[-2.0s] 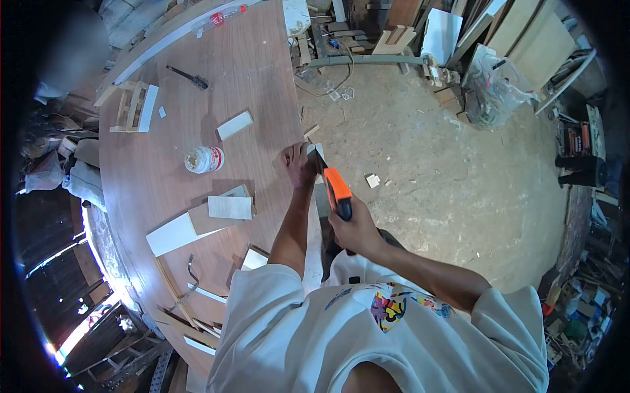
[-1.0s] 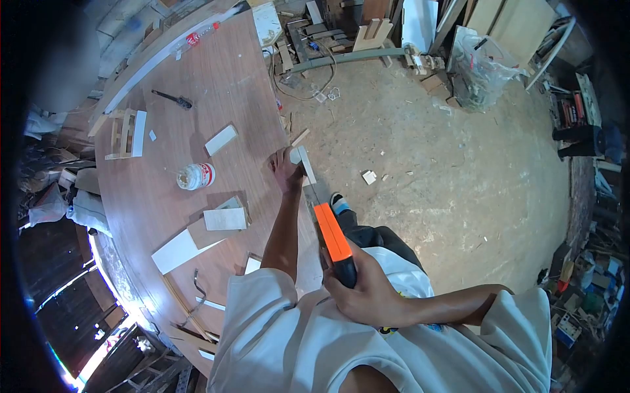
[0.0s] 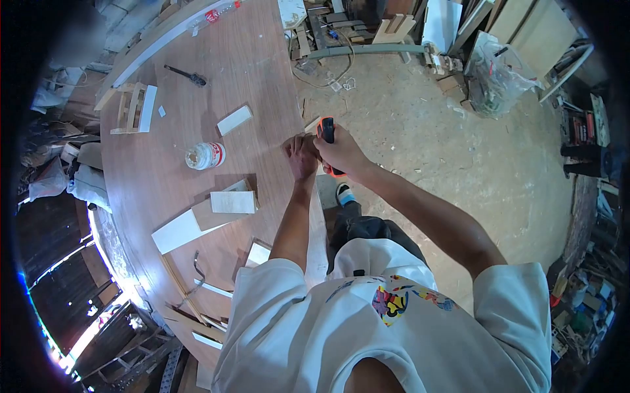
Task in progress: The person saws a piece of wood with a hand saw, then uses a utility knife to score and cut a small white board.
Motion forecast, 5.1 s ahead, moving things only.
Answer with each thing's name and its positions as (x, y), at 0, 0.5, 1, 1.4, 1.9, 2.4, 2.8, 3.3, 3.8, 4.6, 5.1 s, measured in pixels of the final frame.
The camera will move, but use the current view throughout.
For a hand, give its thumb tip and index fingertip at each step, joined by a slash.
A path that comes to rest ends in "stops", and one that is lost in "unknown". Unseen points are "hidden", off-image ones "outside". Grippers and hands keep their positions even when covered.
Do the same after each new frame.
hand saw with orange and black handle: (327, 138) (325, 153) (332, 143) (316, 135) (334, 146) (331, 141) (325, 144) (321, 135) (330, 134) (326, 133) (330, 137)
right hand: (316, 143)/(321, 141) (321, 163)/(324, 156) (328, 156)/(327, 154) (314, 145)/(312, 143) (329, 157)/(329, 152) (322, 161)/(322, 153) (321, 154)/(320, 148) (316, 143)/(316, 140) (325, 149)/(326, 147) (313, 122)/(313, 118) (325, 147)/(325, 144)

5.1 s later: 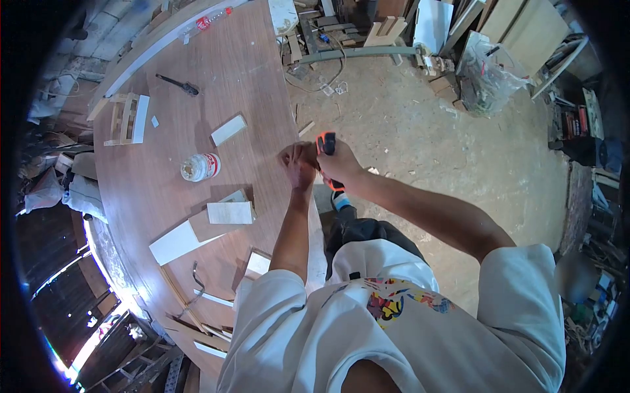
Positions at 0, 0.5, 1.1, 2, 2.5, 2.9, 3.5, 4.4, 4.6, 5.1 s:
hand saw with orange and black handle: (326, 147) (320, 153) (320, 146) (325, 143) (318, 160) (319, 151) (316, 149) (317, 163) (309, 153) (318, 157)
left hand: (312, 153)/(311, 143) (312, 156)/(308, 143) (307, 155)/(306, 146) (316, 153)/(309, 144) (306, 157)/(298, 145) (308, 159)/(302, 147) (307, 155)/(301, 148) (300, 156)/(295, 149) (303, 158)/(299, 151) (306, 158)/(300, 151)
right hand: (321, 157)/(321, 154) (317, 164)/(316, 157) (302, 131)/(304, 130) (319, 152)/(320, 148) (314, 174)/(315, 164) (305, 161)/(310, 156) (306, 159)/(310, 155) (308, 175)/(311, 177) (301, 163)/(304, 165) (310, 169)/(313, 170)

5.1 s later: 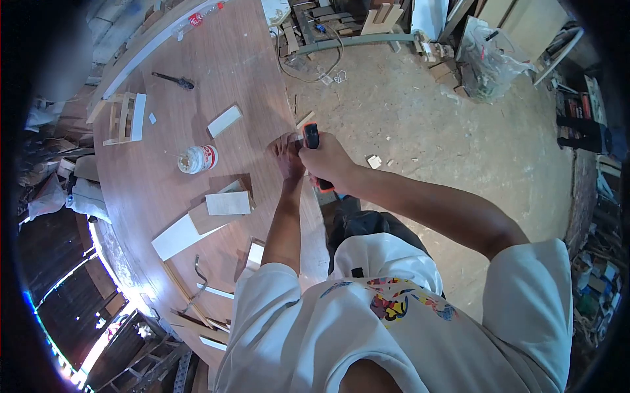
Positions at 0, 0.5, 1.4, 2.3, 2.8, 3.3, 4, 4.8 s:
right hand: (303, 153)/(306, 153) (297, 148)/(300, 145) (298, 151)/(302, 146) (306, 152)/(307, 150) (299, 148)/(300, 145) (304, 157)/(304, 154) (297, 149)/(300, 145) (297, 143)/(297, 142)

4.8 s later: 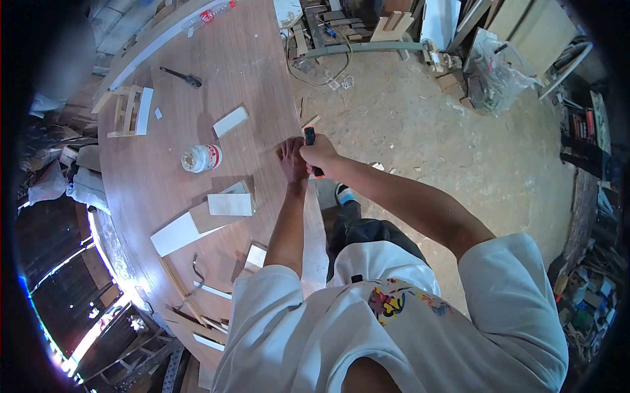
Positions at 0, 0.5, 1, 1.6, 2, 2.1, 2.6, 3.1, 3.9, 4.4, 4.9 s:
left hand: (308, 148)/(303, 142) (307, 148)/(301, 141) (308, 149)/(302, 139) (309, 147)/(304, 139) (281, 151)/(284, 143) (290, 150)/(292, 142) (308, 146)/(303, 139) stops
right hand: (303, 149)/(302, 148) (308, 153)/(308, 153) (298, 143)/(298, 144) (305, 150)/(304, 147) (306, 152)/(307, 147) (309, 155)/(310, 150) (303, 148)/(302, 145) (312, 164)/(314, 160) (309, 151)/(312, 148) (302, 150)/(302, 146) (310, 155)/(311, 151)

